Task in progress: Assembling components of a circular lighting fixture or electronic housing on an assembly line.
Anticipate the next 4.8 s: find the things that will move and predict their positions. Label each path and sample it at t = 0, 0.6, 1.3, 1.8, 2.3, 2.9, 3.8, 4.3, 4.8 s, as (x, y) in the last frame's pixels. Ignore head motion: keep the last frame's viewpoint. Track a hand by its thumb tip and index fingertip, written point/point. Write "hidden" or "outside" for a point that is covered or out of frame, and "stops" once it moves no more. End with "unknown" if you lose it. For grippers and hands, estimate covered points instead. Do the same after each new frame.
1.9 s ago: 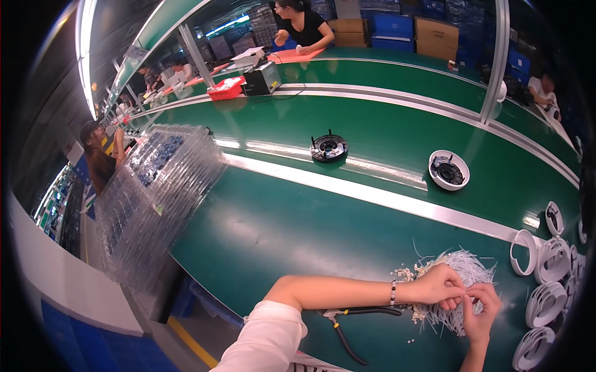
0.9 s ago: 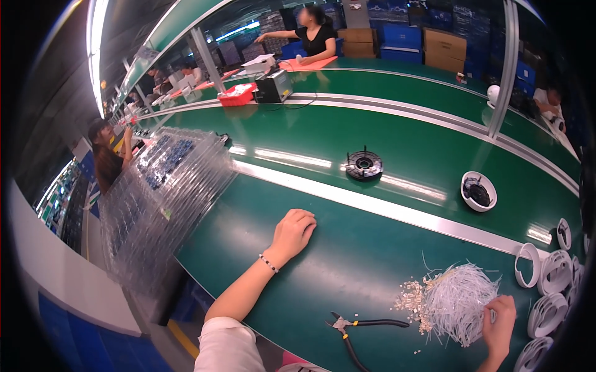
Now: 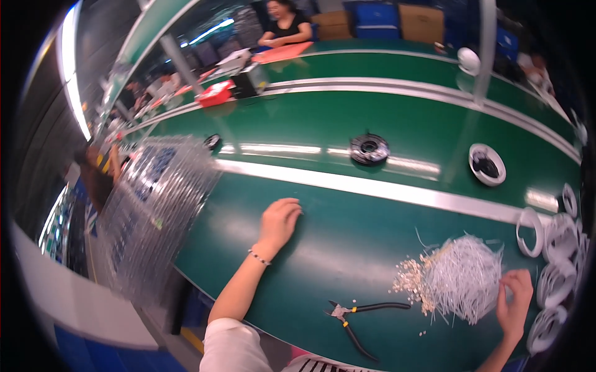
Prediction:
black round base with circuit board: (370, 149) (370, 149) (381, 159) (376, 180) (357, 179) (359, 188) (379, 229) (375, 231) (384, 239)
white plastic housing ring: (530, 232) (530, 232) (532, 232) (361, 342) (342, 337) (402, 216) (387, 231) (388, 233) (387, 239)
left hand: (297, 211)/(297, 208) (350, 142)/(340, 127) (370, 154)/(366, 143) (364, 178)/(357, 162) (350, 173)/(344, 159) (350, 194)/(338, 176) (344, 203)/(383, 203) (344, 202)/(381, 203) (336, 193)/(392, 208)
right hand: (505, 288)/(507, 281) (517, 205)/(511, 195) (522, 248)/(525, 249) (341, 362)/(356, 362) (354, 358)/(350, 302) (392, 245)/(462, 161) (364, 273)/(406, 191) (368, 277)/(404, 195) (368, 281)/(394, 202)

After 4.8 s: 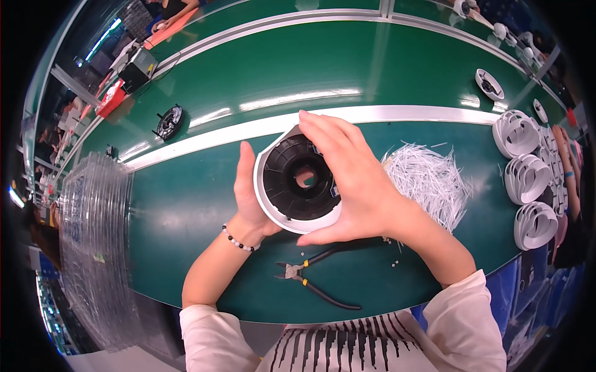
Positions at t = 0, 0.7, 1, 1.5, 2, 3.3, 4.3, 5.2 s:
black round base with circuit board: (304, 177) (326, 172) (345, 161) (308, 83) (328, 74) stops
white plastic housing ring: (300, 177) (323, 169) (352, 165) (311, 83) (328, 73) stops
black round base with circuit board: (170, 122) (170, 122) (170, 122) (170, 122) (170, 122) (163, 146) (304, 169) (308, 194)
white plastic housing ring: hidden hidden (542, 229) (542, 229) (538, 228) (338, 276) (348, 147) (318, 184)
left hand: (236, 141)/(310, 136) (266, 135)/(308, 128) (297, 123)/(339, 139) (266, 84)/(276, 86) (244, 77)/(234, 80) (212, 98)/(211, 95) (276, 146)/(317, 124) (252, 135)/(330, 140)
right hand: (311, 230)/(305, 126) (308, 207)/(335, 126) (352, 192)/(351, 168) (531, 152)/(537, 144) (553, 225)/(556, 222) (354, 257)/(354, 210) (326, 202)/(389, 102) (330, 234)/(327, 133)

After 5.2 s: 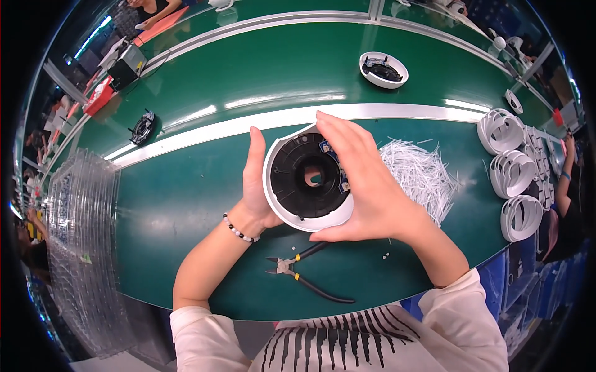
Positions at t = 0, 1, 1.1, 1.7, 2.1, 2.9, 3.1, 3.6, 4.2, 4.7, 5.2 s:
black round base with circuit board: (311, 175) (366, 164) (374, 163) (394, 185) (382, 179) (377, 144) (377, 147) (382, 147) (373, 160) (375, 189) (374, 184)
white plastic housing ring: (309, 177) (362, 166) (369, 167) (386, 184) (380, 181) (372, 145) (375, 149) (379, 148) (375, 161) (376, 192) (374, 184)
left hand: (245, 127)/(322, 133) (307, 126)/(346, 141) (318, 130)/(361, 147) (342, 148)/(379, 170) (336, 140)/(374, 153) (317, 136)/(325, 88) (323, 138)/(327, 95) (314, 123)/(332, 95) (323, 121)/(344, 99) (361, 141)/(367, 159) (342, 146)/(359, 164)
right hand: (323, 226)/(322, 124) (378, 187)/(379, 168) (380, 190)/(382, 157) (393, 208)/(400, 171) (394, 204)/(399, 184) (403, 188)/(393, 156) (404, 191)/(396, 160) (404, 195)/(401, 153) (396, 223)/(393, 176) (405, 158)/(390, 172) (410, 148)/(391, 172)

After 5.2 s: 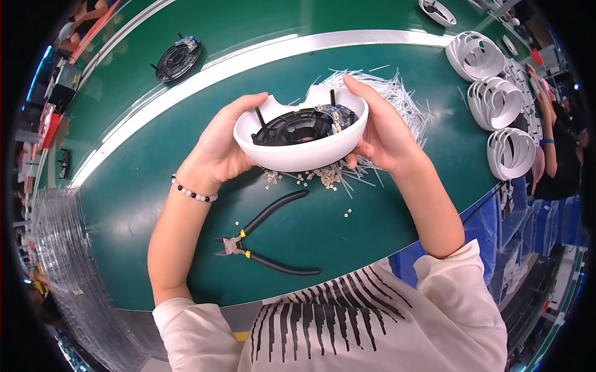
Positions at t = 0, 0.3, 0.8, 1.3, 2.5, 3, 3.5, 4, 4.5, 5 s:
black round base with circuit board: (300, 130) (312, 115) outside outside stops
white plastic housing ring: (301, 130) (312, 114) outside outside stops
black round base with circuit board: (179, 59) (179, 59) (179, 59) (212, 36) (172, 188) (196, 136) (200, 137) (199, 151) (191, 147) (192, 141)
white plastic housing ring: (514, 153) (514, 153) (514, 153) (533, 150) (260, 217) (229, 103) (228, 122) (233, 139) (221, 142) (216, 139)
left hand: (260, 91)/(290, 108) (264, 79)/(296, 91) (241, 6)/(252, 11) (207, 30)/(194, 29) (150, 187)/(136, 172) (170, 133)/(175, 114) (159, 107)/(205, 90) (150, 130)/(198, 94) (144, 128)/(193, 94) (114, 162)/(198, 92)
right hand: (351, 75)/(332, 109) (369, 67)/(326, 94) (536, 159)/(548, 151) (551, 162)/(553, 156) (285, 257)/(213, 201) (191, 159)/(232, 60) (219, 192)/(229, 63) (240, 220)/(199, 77) (242, 205)/(168, 84) (216, 209)/(218, 60)

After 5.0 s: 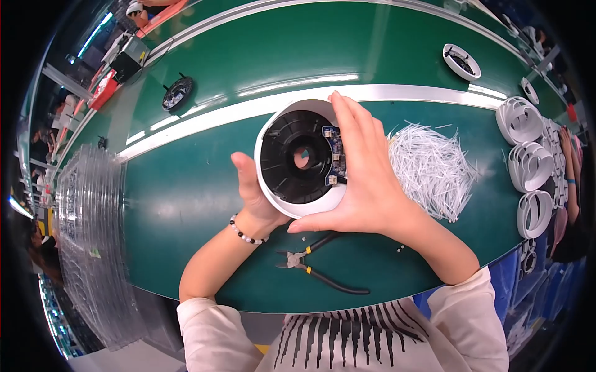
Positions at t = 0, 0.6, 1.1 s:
white plastic housing ring: (304, 159) (301, 155) (292, 157)
left hand: (220, 151)/(304, 114) (213, 137)/(292, 105) (244, 202)/(261, 92)
right hand: (302, 221)/(341, 96) (298, 226)/(344, 85) (277, 234)/(339, 98)

